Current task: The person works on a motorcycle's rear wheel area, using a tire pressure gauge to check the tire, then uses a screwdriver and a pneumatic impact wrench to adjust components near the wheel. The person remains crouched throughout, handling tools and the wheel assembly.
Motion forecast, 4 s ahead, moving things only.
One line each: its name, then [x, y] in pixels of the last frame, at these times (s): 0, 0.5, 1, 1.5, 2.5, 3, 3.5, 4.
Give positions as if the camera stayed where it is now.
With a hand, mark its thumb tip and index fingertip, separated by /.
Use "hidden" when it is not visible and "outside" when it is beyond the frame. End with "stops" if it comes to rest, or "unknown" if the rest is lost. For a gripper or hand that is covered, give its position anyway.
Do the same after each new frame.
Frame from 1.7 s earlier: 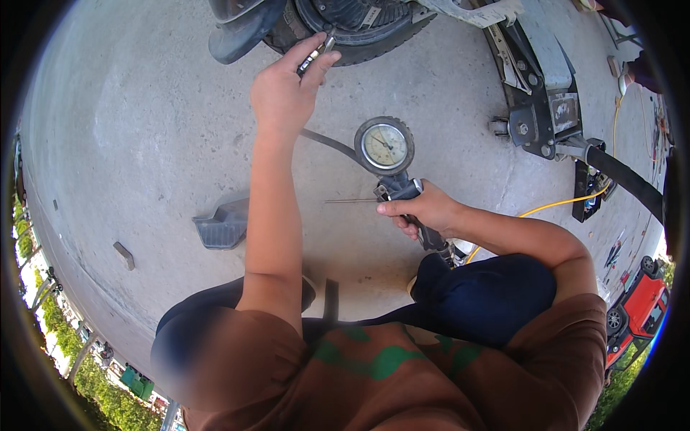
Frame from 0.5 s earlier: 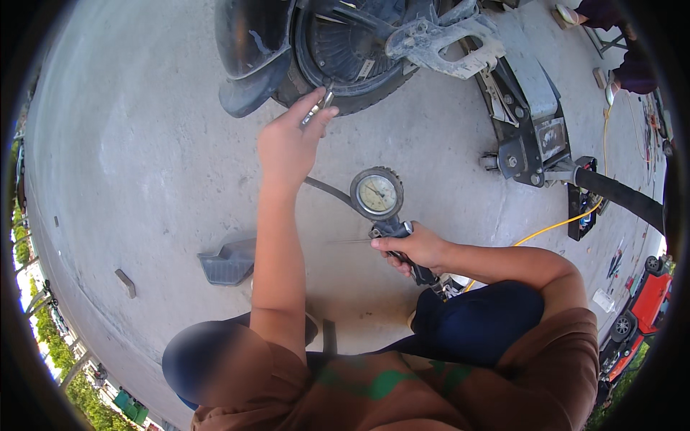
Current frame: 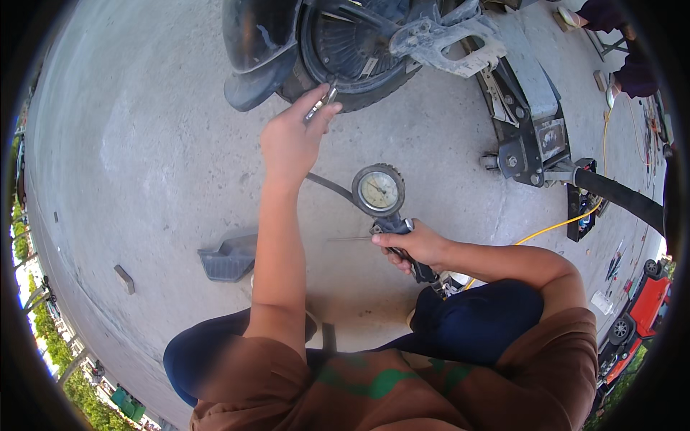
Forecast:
left hand: [339, 108]/[326, 92] [338, 108]/[325, 92] [336, 105]/[325, 90] [335, 105]/[323, 90] [331, 110]/[319, 99] [260, 62]/[286, 48] [248, 59]/[284, 38] unknown
right hand: [374, 239]/[389, 250] [374, 238]/[390, 251] [375, 235]/[391, 251] [378, 237]/[386, 251] [380, 243]/[372, 248] [387, 249]/[379, 251] [392, 243]/[384, 245] [386, 237]/[384, 240]

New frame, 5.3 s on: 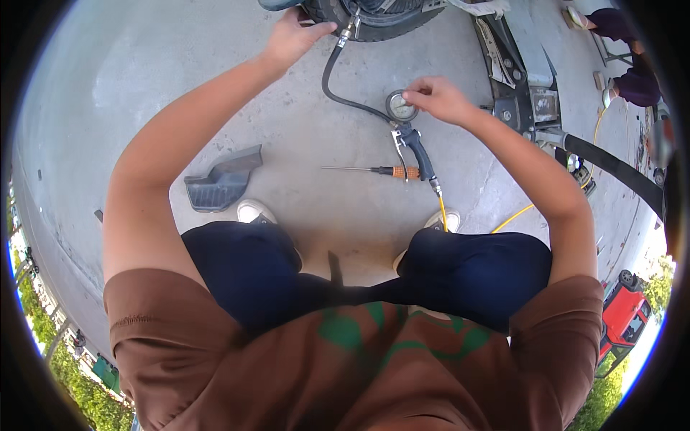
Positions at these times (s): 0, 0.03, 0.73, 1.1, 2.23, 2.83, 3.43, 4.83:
scooter rear wheel: [375, 11] [375, 11] outside outside outside outside outside outside
left hand: [327, 27]/[318, 15] [331, 26]/[323, 8] outside outside outside outside [316, 1]/[323, 3] unknown
right hand: [405, 102]/[408, 103] [400, 97]/[403, 97] [322, 22]/outside [357, 32]/[378, 32] [330, 32]/[363, 6] [328, 31]/[352, 9] [365, 45]/[380, 24] [336, 43]/[357, 10]

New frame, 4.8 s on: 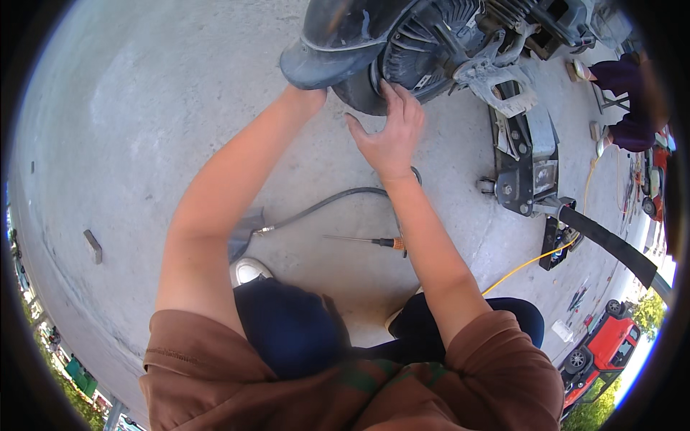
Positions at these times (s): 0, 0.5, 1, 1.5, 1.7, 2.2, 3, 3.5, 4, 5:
tire inflator with dial gauge and hose: [415, 178] [415, 178] [415, 178] [415, 178] [415, 178] [415, 178] [415, 178] [415, 178] [415, 178] [434, 196]
scooter rear wheel: [408, 58] [410, 62] [416, 60] [412, 59] [408, 62] [409, 63] [410, 63] [414, 60] [416, 55] [412, 39]
right hand: [357, 115]/[385, 84] [349, 104]/[377, 82] [388, 117]/[407, 95] [348, 109]/[389, 85] [348, 106]/[381, 85] [374, 115]/[394, 95] [352, 103]/[380, 85] [365, 118]/[383, 88] [437, 230]/[440, 214] [443, 244]/[444, 233]

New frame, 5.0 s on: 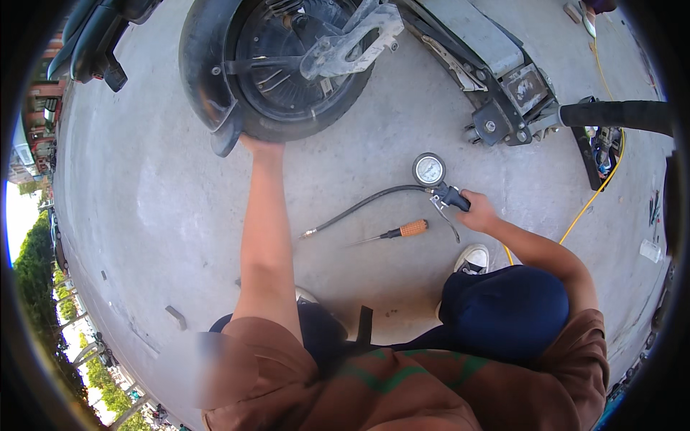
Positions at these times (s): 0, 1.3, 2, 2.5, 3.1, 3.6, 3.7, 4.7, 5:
tire inflator with dial gauge and hose: [429, 170] [434, 173] [524, 212] [526, 230] stops
scooter rear wheel: [296, 62] [295, 60] [297, 58] [294, 54] [290, 60] [283, 61] [284, 62] [290, 63] [305, 63]
black toolbox with supplies: [599, 153] [599, 153] [599, 153] [599, 153] [602, 148] [593, 151] [590, 160] [583, 176] [583, 176]
small red-handled screwdriver: hidden hidden hidden hidden hidden hidden hidden [579, 155] [550, 179]
left hand: [235, 113]/[253, 88] [246, 127]/[256, 108] [252, 119]/[261, 106] [246, 120]/[255, 106] [228, 121]/[237, 108] [229, 125]/[236, 111] [231, 124]/[239, 110] [221, 124]/[229, 114] [246, 110]/[250, 107]
right hand: [461, 213]/[460, 202] [464, 211]/[466, 200] [511, 253]/[515, 247] [517, 265]/[521, 264] [575, 161]/[589, 149] [577, 171]/[584, 174] [577, 187]/[582, 188] [582, 146]/[585, 151] [555, 164]/[553, 158]

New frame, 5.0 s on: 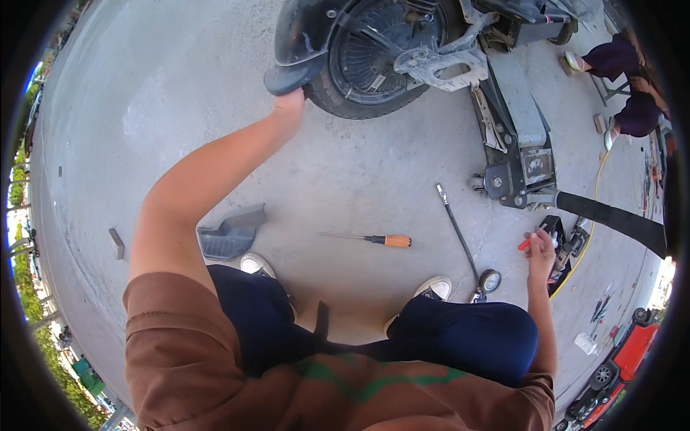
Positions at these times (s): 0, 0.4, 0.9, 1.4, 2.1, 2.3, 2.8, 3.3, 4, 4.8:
small red-handled screwdriver: [525, 245] [365, 140] [348, 123] [348, 121] [345, 121] [346, 120] [350, 121] [347, 122] [336, 120] [352, 118]
left hand: [299, 65]/[301, 64] [331, 62]/[331, 56] [334, 64]/[335, 56] [325, 66]/[324, 56] [308, 71]/[312, 64] [309, 72]/[315, 67] [311, 74]/[312, 68] [334, 112]/[343, 122] [338, 128]/[338, 127] [346, 128]/[349, 130]
right hand: [534, 234]/[534, 229] [361, 130]/[364, 128] [347, 113]/[345, 113] [351, 113]/[348, 111] [347, 116]/[344, 119] [353, 115]/[344, 117] [345, 115]/[345, 119] [348, 114]/[343, 118] [345, 108]/[341, 114] [353, 109]/[351, 111]

